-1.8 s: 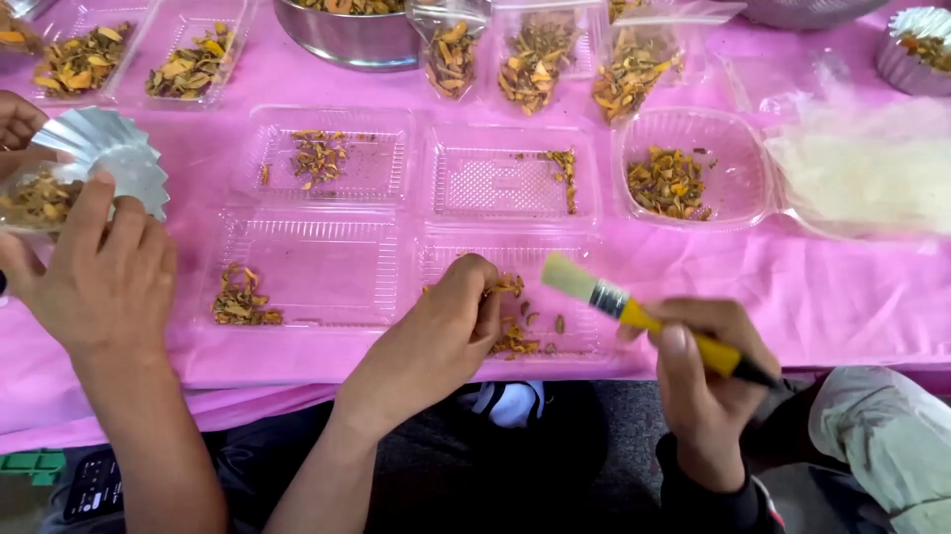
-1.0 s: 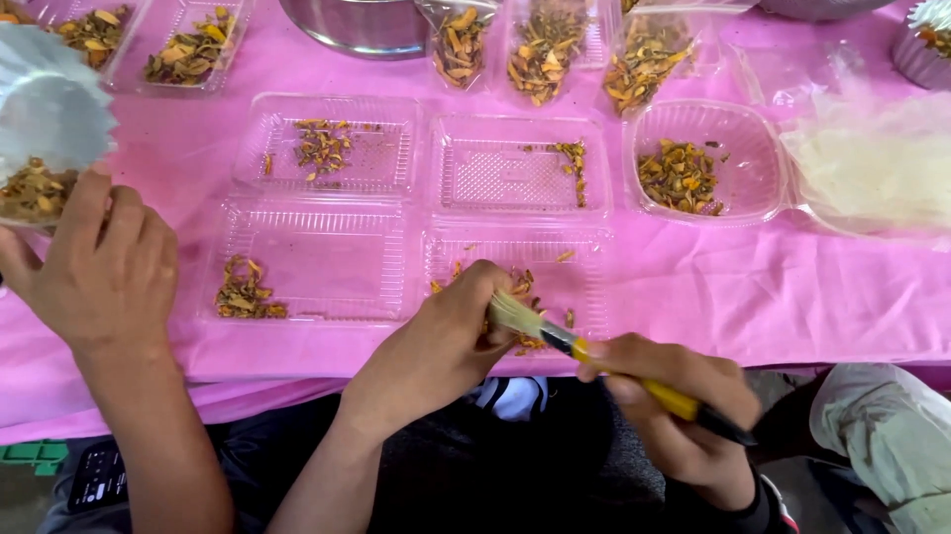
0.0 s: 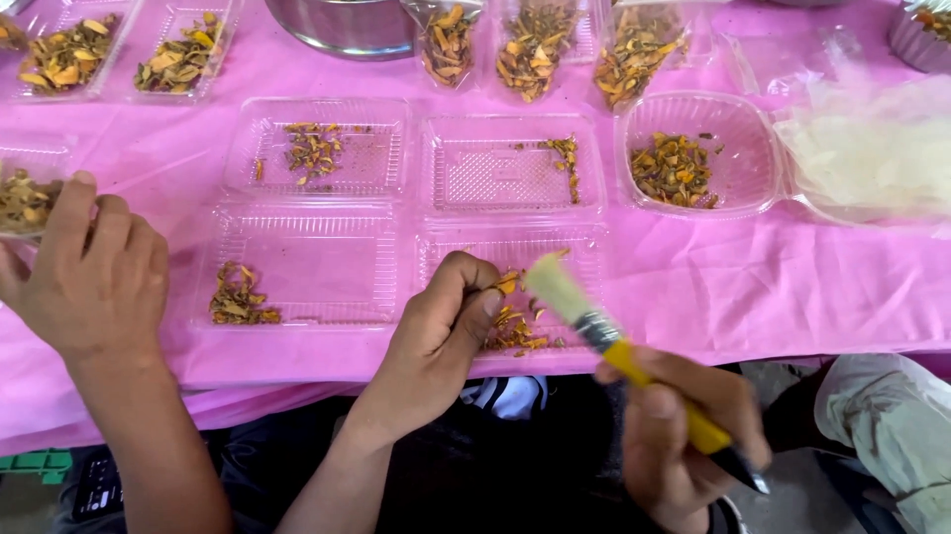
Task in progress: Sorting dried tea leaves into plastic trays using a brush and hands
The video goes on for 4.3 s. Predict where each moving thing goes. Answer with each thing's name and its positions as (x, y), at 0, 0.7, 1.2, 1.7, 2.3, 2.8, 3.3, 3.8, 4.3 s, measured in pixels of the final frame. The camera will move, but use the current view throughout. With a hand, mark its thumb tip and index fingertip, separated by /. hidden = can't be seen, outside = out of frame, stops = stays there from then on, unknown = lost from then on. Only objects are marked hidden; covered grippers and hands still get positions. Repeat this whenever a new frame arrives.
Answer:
yellow-handled paintbrush: (639, 371) (613, 392) (604, 392) (649, 349) (647, 316) (602, 304) (570, 292) stops
orange dried leaf piece: (508, 282) (512, 298) (505, 285) (533, 229) hidden hidden hidden hidden hidden
left hand: (496, 298)/(493, 313) (506, 305)/(516, 313) (495, 292)/(502, 307) (519, 239)/(522, 252) (695, 136)/(675, 149) (591, 459)/(602, 427) (560, 465)/(543, 389) (546, 430)/(536, 382) (546, 432)/(532, 395)
right hand: (665, 392)/(652, 365) (626, 398)/(617, 373) (626, 397)/(607, 387) (670, 346)/(652, 341) (670, 310)/(655, 301) (606, 319)/(599, 297) (590, 358)/(581, 293) (556, 410)/(539, 387) (557, 405)/(552, 390)

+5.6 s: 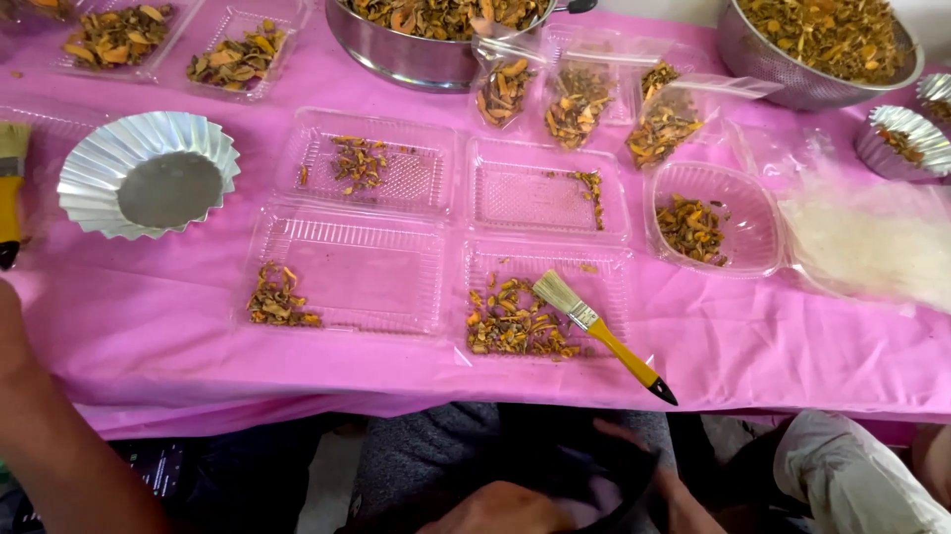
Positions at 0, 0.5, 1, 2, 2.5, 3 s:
left hand: (586, 511)/(569, 510) (578, 486)/(579, 477) (562, 465)/(561, 464) (534, 413)/(539, 408) (526, 402)/(507, 409) (526, 396)/(515, 390)

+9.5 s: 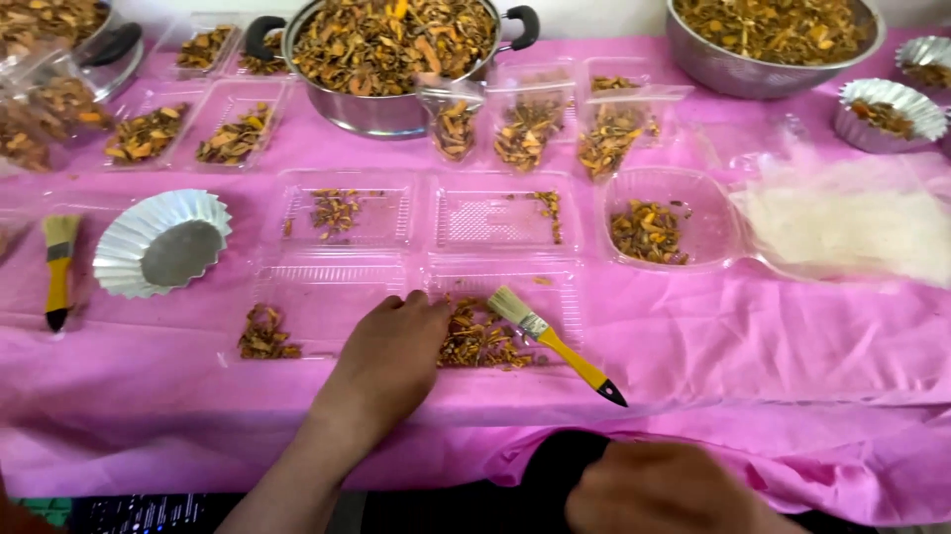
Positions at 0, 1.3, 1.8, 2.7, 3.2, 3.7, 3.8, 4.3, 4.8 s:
yellow-handled paintbrush: (554, 343) (561, 337) (573, 337) (556, 359) (579, 366) (576, 346) (555, 384) (570, 322) (496, 287)
small dried leaf piece: hidden (467, 296) (452, 301) (475, 308) (482, 313) hidden hidden hidden hidden
left hand: (400, 345)/(444, 324) (465, 304)/(457, 321) (454, 314)/(447, 330) (480, 338)/(478, 354) (484, 332)/(478, 354) (481, 337)/(473, 360) (479, 336)/(473, 356) (475, 343)/(477, 347) (484, 355)/(483, 371)
right hand: (586, 529)/(577, 519) (589, 379)/(577, 346) (600, 369)/(581, 345) (603, 397)/(590, 365) (623, 400)/(606, 367) (616, 391)/(596, 361) (609, 416)/(575, 379) (597, 365)/(574, 353) (506, 343)/(497, 313)

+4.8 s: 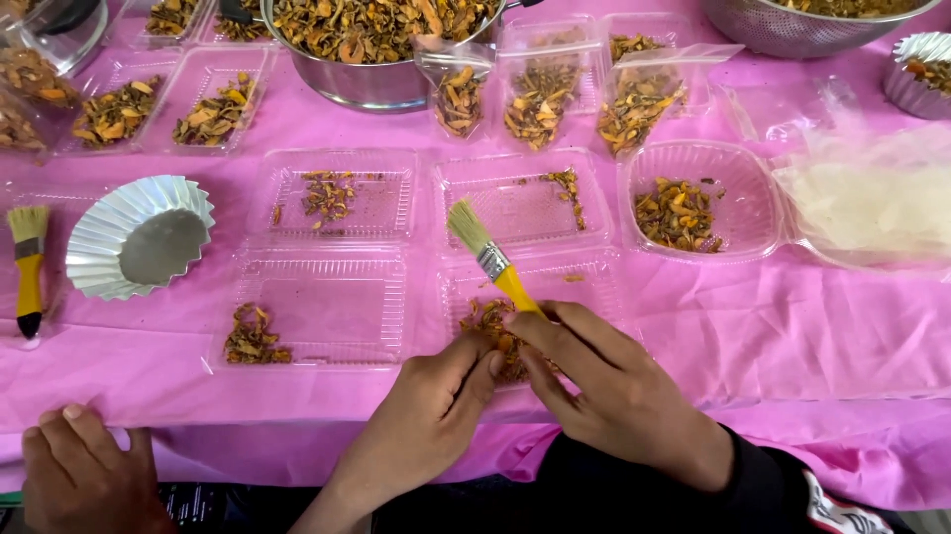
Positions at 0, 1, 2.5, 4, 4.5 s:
yellow-handled paintbrush: (513, 286) (521, 317) (550, 292) (498, 248) (495, 264)
left hand: (499, 362)/(498, 377) (503, 360)/(504, 372) (514, 380)/(518, 372) (452, 355)/(459, 339) (455, 354)/(460, 341)
right hand: (525, 349)/(514, 318) (520, 357)/(519, 340) (534, 370)/(528, 343) (486, 324)/(487, 314) (482, 334)/(485, 326)

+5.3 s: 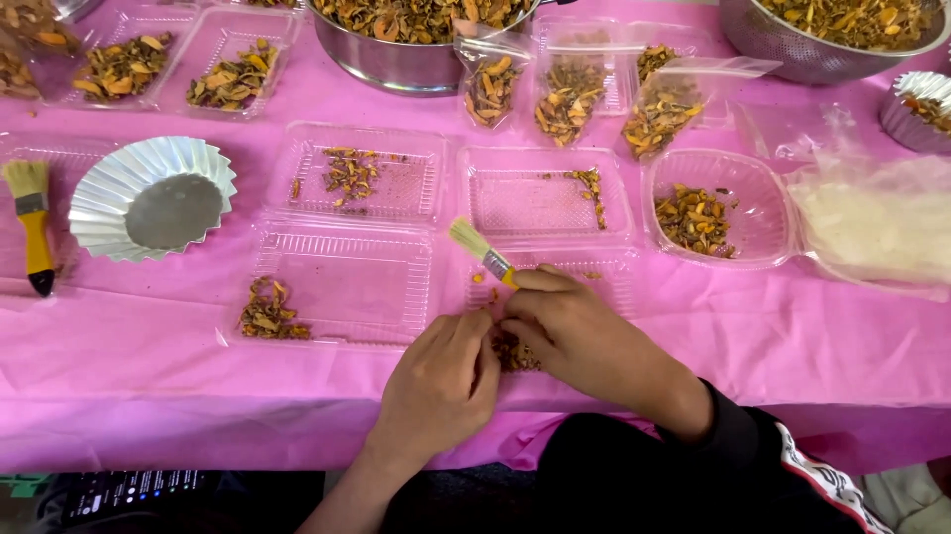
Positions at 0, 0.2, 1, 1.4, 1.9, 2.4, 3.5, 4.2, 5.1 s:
yellow-handled paintbrush: (513, 280) (549, 268) (577, 287) (575, 298) (615, 304) (695, 319) (661, 322) (689, 336) (685, 350)
left hand: (483, 342)/(492, 325) (510, 341)/(509, 318) (533, 327)/(539, 321) (524, 329)/(540, 303) (526, 338)/(532, 318) (525, 340)/(533, 329) (539, 353)/(566, 318) (545, 460)/(547, 451) (531, 312)/(536, 289)
right hand: (505, 319)/(511, 333) (532, 310)/(523, 305) (553, 329)/(541, 303) (567, 336)/(545, 301) (607, 336)/(588, 307) (729, 374)/(678, 313) (660, 322)/(648, 306) (697, 344)/(674, 327) (681, 365)/(667, 342)

